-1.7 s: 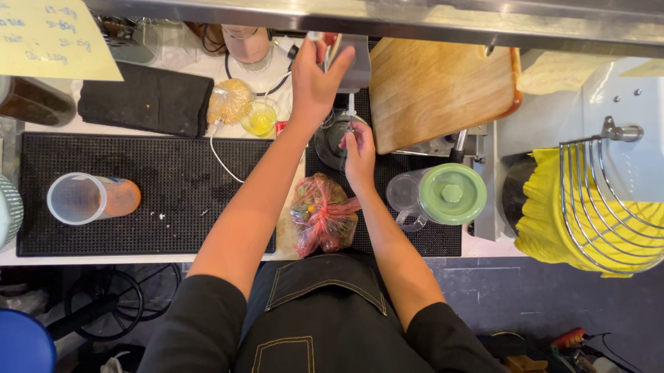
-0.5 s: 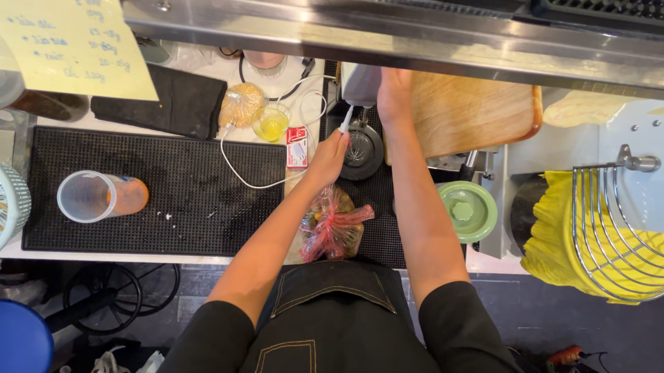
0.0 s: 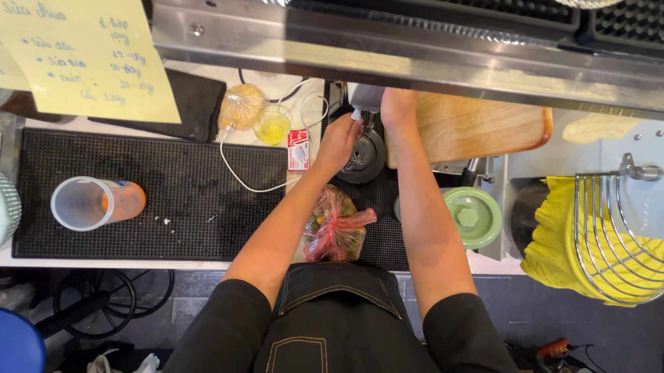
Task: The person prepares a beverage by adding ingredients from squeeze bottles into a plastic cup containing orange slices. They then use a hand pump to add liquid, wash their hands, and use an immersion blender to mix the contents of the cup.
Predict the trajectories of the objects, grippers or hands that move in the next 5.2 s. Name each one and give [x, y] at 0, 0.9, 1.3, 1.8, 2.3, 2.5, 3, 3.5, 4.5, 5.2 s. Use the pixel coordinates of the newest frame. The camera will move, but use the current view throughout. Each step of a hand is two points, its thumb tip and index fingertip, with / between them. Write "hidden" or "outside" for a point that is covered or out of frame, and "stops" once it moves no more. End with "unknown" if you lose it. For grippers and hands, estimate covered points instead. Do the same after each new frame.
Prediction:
wire whisk beater with white stem: [355, 120] [360, 112] [353, 125] [328, 130] [348, 112] [346, 115] [345, 127] [349, 145] [363, 124] [372, 115]
wire whisk beater with white stem: [361, 151] [361, 151] [361, 151] [361, 151] [366, 130] [366, 130] [366, 127] [374, 143] [415, 98] [381, 118]
left hand: [359, 119]/[358, 125] [360, 114]/[360, 117] [352, 130]/[356, 133] [333, 141]/[331, 145] [374, 127]/[363, 116] [372, 126]/[362, 121] [367, 139]/[358, 136] [371, 163]/[357, 163] [364, 129]/[370, 131] [371, 113]/[382, 116]
right hand: [391, 69]/[382, 65] [399, 74]/[396, 68] [401, 76]/[399, 69] [397, 108]/[404, 92] [421, 51]/[416, 43] [431, 49]/[420, 42] [450, 49]/[424, 37] [383, 145]/[364, 145] [416, 101]/[407, 96] [387, 67]/[386, 70]

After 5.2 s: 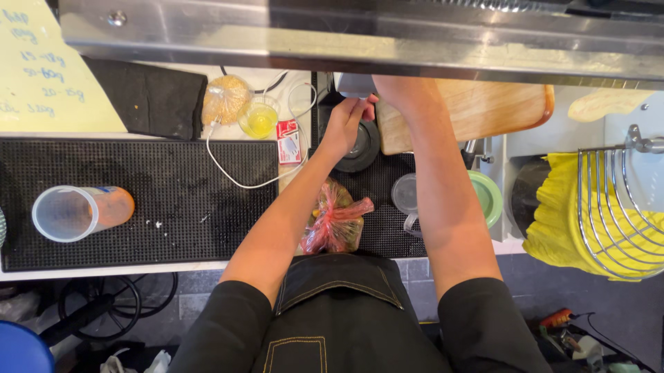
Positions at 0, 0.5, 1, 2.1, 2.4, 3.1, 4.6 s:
wire whisk beater with white stem: [364, 102] [358, 117] [351, 133] stops
wire whisk beater with white stem: [374, 105] [350, 121] [332, 123] [346, 106] [339, 131] stops
left hand: [363, 100]/[374, 101] [344, 153]/[350, 135] [325, 145]/[324, 143] [347, 100]/[351, 96] [322, 110]/[323, 106] [233, 137]/[228, 128] [277, 26]/[273, 7]
right hand: [376, 49]/[376, 52] [348, 126]/[343, 127] [395, 69]/[392, 54] [377, 63]/[374, 53] [382, 67]/[381, 56] [407, 118]/[412, 101] [390, 147]/[385, 144]

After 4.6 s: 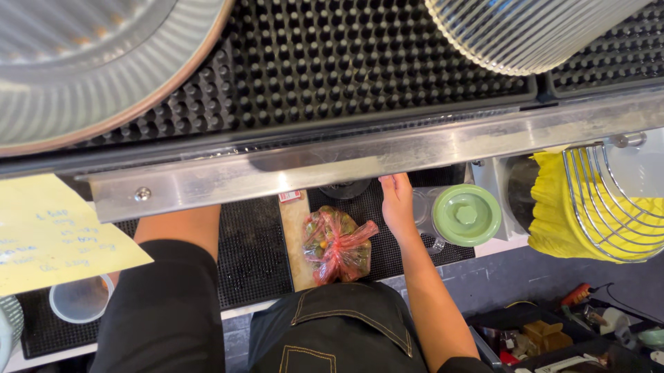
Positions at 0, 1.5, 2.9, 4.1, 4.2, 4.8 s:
clear plastic cup with orange contents: [83, 294] [83, 294] [83, 294] outside outside outside
light blue plastic colander basket with scissors: [8, 327] [8, 327] [8, 327] [8, 327] [8, 327] [6, 296]
white and grey electric mixer: hidden [344, 128] [352, 71] [187, 210] [187, 210] hidden
left hand: [258, 83]/[252, 67] [283, 181]/[278, 161] [229, 306]/[219, 292] outside/[51, 355] outside outside
right hand: [384, 173]/[379, 170] [358, 73]/[360, 71] [352, 47]/[361, 4] [185, 339]/[179, 323] [164, 357]/[158, 342] [45, 313]/[49, 308]

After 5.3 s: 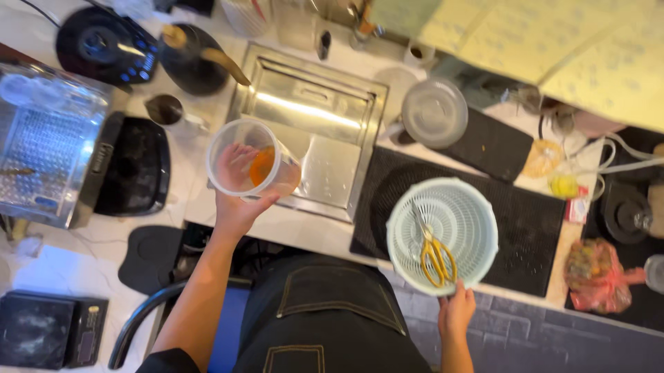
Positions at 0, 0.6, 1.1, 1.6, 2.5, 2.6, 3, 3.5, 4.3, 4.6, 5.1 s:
clear plastic cup with orange contents: [252, 161] [271, 27] hidden hidden hidden hidden hidden hidden hidden hidden hidden
light blue plastic colander basket with scissors: [442, 236] [412, 235] stops
left hand: [278, 196]/[236, 144] [282, 72]/[236, 13] [295, 41]/[281, 22] [305, 58]/[292, 39] [300, 59]/[287, 40] [298, 59]/[285, 41] [286, 59]/[274, 41] [284, 63]/[272, 46] [294, 56]/[283, 38] [295, 56]/[286, 41] [289, 64]/[281, 48]
right hand: [463, 282]/[460, 278] [333, 20]/outside outside outside outside outside outside outside outside outside outside

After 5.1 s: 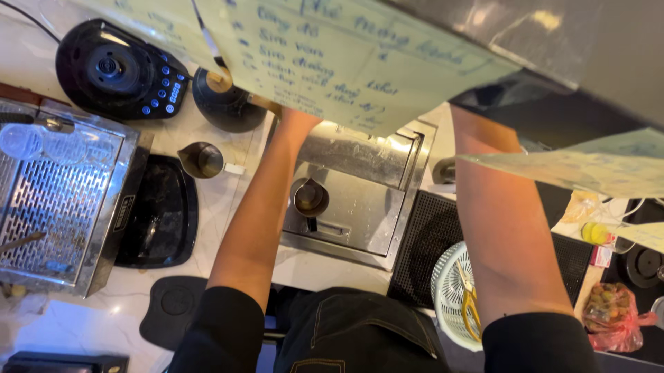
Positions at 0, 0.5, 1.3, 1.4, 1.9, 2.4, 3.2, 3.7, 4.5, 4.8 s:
clear plastic cup with orange contents: hidden hidden hidden hidden [295, 159] [299, 240] [392, 274] [418, 265] stops
clear bottle with white pump: hidden hidden hidden hidden hidden [368, 113] [501, 277] [525, 307] [467, 329] [448, 331]
left hand: [330, 97]/[321, 78] [313, 100]/[302, 80] [318, 129]/[303, 102] [317, 135]/[294, 104] [313, 195]/[259, 126] [321, 260]/[267, 191] [384, 281]/[371, 241] [394, 284]/[376, 231] [463, 359]/[486, 347] [446, 364]/[474, 343]
right hand: [456, 19]/outside [446, 40]/[457, 24] [390, 43]/[396, 32] [382, 42]/[387, 33] [365, 47]/[369, 41] [397, 124]/[415, 95] [519, 326]/[548, 305] [543, 359]/[576, 334] [523, 371]/[523, 337] [506, 348]/[506, 337]

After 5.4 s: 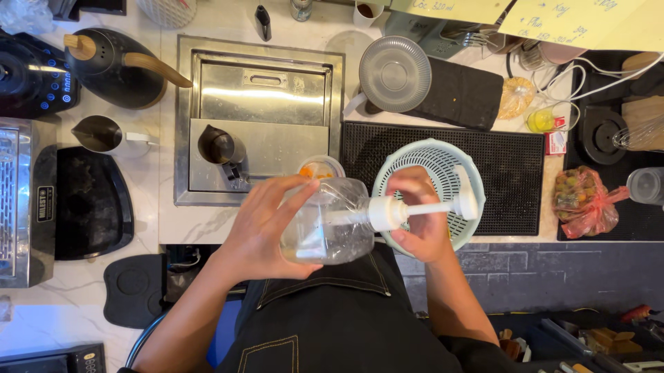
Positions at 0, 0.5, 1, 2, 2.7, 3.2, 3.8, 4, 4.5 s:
clear bottle with white pump: [330, 220] [334, 217] [321, 221] [313, 220] [294, 220] [295, 217] [305, 216] stops
left hand: [313, 267]/[317, 183] [316, 261]/[317, 179] [306, 264]/[299, 186] [302, 264]/[291, 186] [307, 256]/[291, 196] [305, 255]/[288, 195] [306, 257]/[291, 185] stops
right hand: [389, 241]/[387, 188] [397, 230]/[405, 170] [373, 232]/[380, 170] [353, 217]/[368, 170] [359, 232]/[383, 195] [369, 234]/[383, 186] [373, 222]/[384, 187] [365, 218]/[383, 184] [361, 218]/[374, 165]

